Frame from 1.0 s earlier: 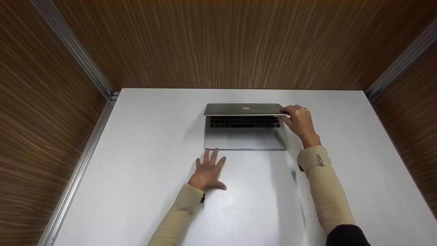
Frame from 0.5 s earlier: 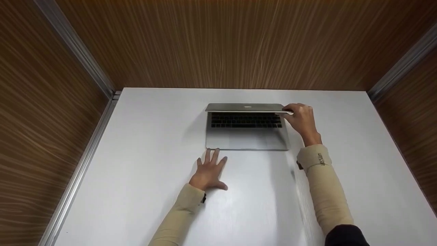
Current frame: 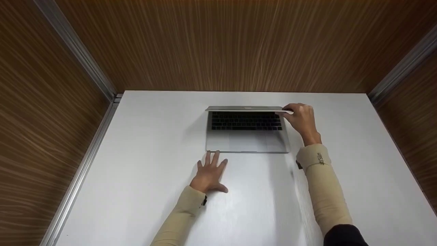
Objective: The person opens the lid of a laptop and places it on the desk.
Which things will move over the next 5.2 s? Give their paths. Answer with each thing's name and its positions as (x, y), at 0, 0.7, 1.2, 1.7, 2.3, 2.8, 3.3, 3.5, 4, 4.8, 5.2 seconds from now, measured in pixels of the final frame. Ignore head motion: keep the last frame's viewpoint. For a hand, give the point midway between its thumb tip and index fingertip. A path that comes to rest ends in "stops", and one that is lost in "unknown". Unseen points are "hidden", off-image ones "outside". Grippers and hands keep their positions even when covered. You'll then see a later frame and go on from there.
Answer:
silver laptop: (247, 128) (247, 126) (247, 125) (247, 124) (247, 123) (247, 120) (247, 118) (247, 116) (248, 114) stops
right hand: (284, 110) (284, 104) (285, 102) (289, 100) (289, 97) (289, 93) (288, 87) (288, 85) (289, 78) stops

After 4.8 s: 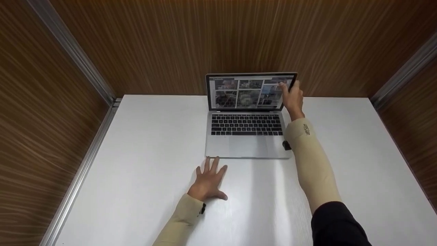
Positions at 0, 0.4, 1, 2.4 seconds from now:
right hand: (289, 81) (290, 81) (286, 87) (279, 105)

